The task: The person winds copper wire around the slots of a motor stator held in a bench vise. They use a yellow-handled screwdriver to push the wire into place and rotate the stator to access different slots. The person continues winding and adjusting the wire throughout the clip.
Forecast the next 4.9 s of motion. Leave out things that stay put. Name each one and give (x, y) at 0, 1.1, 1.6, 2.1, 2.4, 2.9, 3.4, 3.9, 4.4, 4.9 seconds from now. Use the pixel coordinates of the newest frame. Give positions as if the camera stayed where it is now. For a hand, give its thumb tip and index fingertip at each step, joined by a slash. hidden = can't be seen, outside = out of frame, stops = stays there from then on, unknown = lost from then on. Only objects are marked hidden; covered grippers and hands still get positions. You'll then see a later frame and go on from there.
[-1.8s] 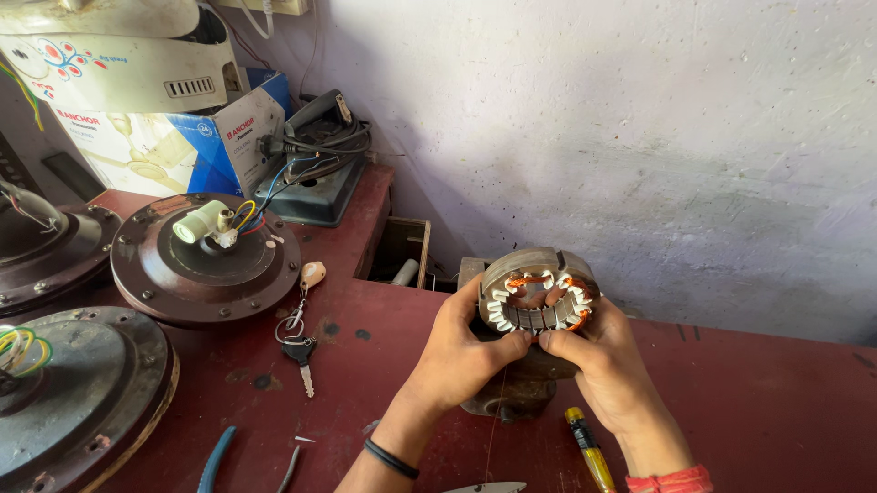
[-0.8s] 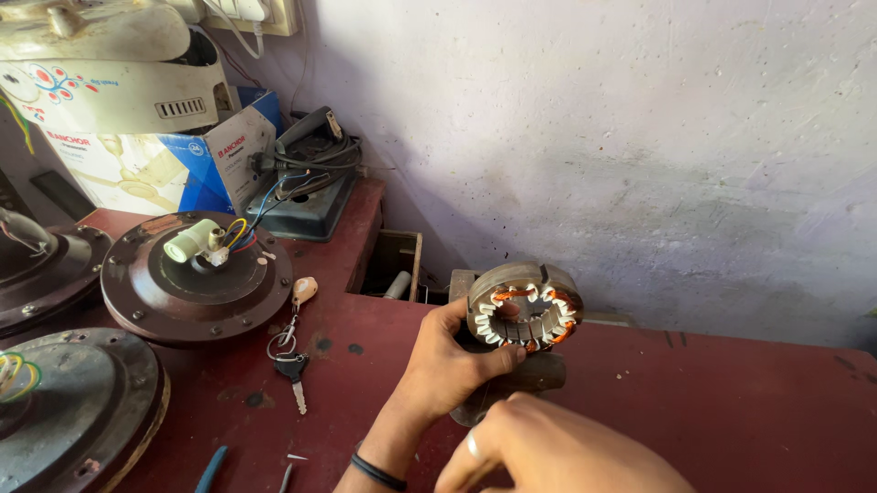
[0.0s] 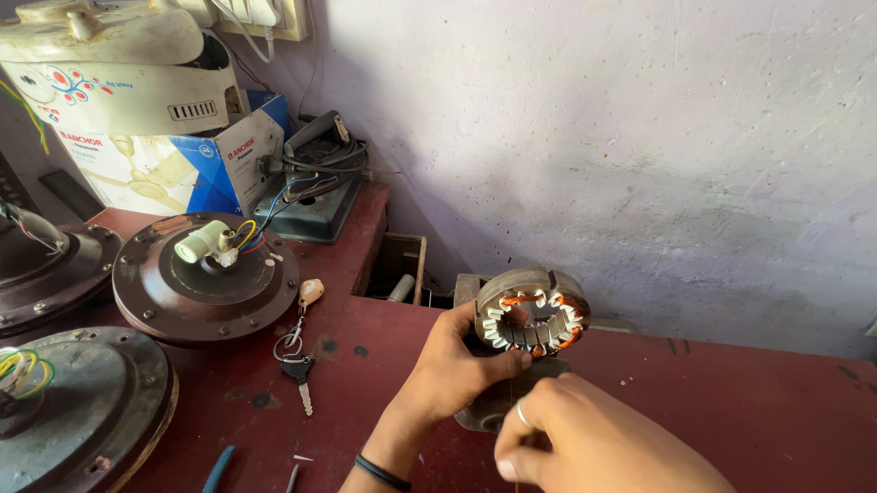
thin copper wire: (517, 479) (525, 424) (526, 423) (522, 434) (522, 440) (525, 437) (532, 451) (535, 447) (506, 437) (514, 451)
left hand: (525, 361)/(523, 321) (532, 366)/(520, 315) (523, 351)/(525, 304) (517, 323)/(517, 296) (515, 321)/(522, 306) (478, 327)/(506, 326) (516, 350)/(516, 300) (504, 342)/(519, 318) (524, 357)/(510, 317) (525, 352)/(507, 312)
right hand: (516, 468)/(514, 460) (540, 360)/(522, 331) (521, 342)/(511, 297) (534, 404)/(547, 404) (511, 393)/(517, 394) (511, 392)/(512, 387) (514, 417)/(514, 405) (523, 409)/(518, 395) (507, 412)/(537, 412) (504, 414)/(523, 434)

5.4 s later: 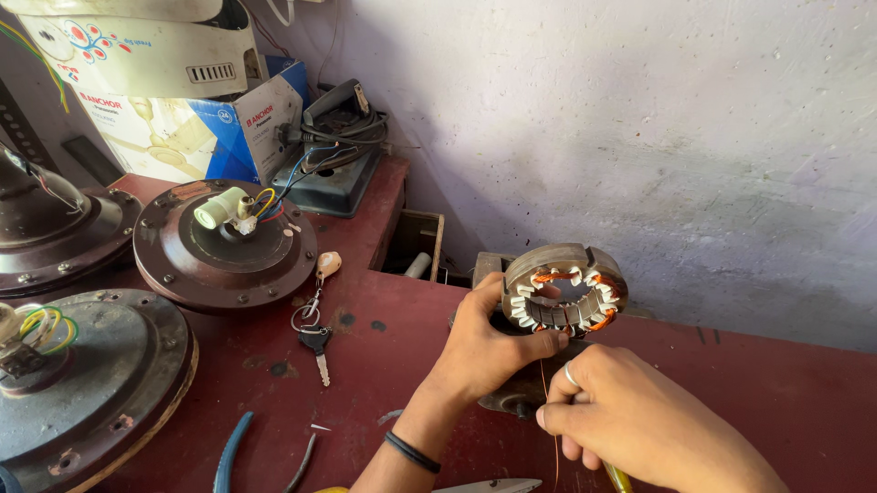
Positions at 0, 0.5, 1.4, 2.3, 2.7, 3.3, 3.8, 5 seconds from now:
thin copper wire: (554, 435) (563, 422) hidden (516, 416) (519, 415) (517, 418) (518, 416) (470, 438)
left hand: (563, 342)/(552, 302) (558, 342)/(542, 307) (563, 350)/(549, 310) (542, 336)/(546, 293) (544, 340)/(548, 295) (551, 342)/(550, 297) (552, 342)/(547, 302) (554, 348)/(549, 310)
right hand: (538, 418)/(560, 440) (553, 423)/(578, 446) (527, 489)/(543, 489) (573, 337)/(559, 309) (574, 333)/(563, 311) (575, 334)/(563, 307) (575, 344)/(558, 304) outside

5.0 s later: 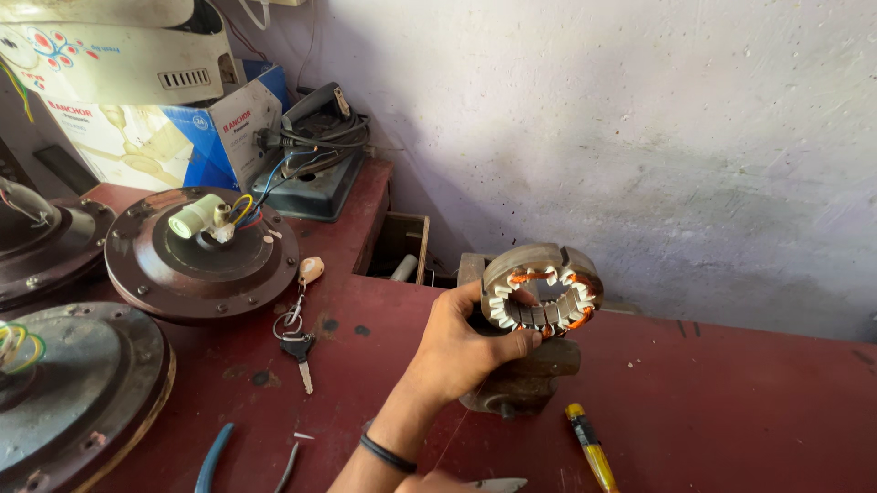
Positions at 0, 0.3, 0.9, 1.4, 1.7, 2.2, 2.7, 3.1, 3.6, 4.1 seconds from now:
thin copper wire: (454, 435) (471, 423) (508, 398) (539, 376) (555, 428) (520, 419) (509, 422) (514, 439) (527, 430) (525, 430)
left hand: (534, 343)/(529, 305) (530, 334)/(527, 303) (529, 333)/(525, 303) (535, 337)/(529, 300) (532, 343)/(531, 300) (529, 341)/(526, 296) (530, 324)/(529, 292) (524, 314)/(527, 291) (481, 323)/(520, 276) (492, 329)/(525, 298)
right hand: outside (503, 406)/(483, 383) (537, 389)/(507, 370) (555, 431)/(550, 421) (566, 387)/(570, 382) (540, 344)/(527, 294) (541, 358)/(535, 327) (505, 374)/(518, 388) (523, 330)/(532, 336) (523, 346)/(525, 350)

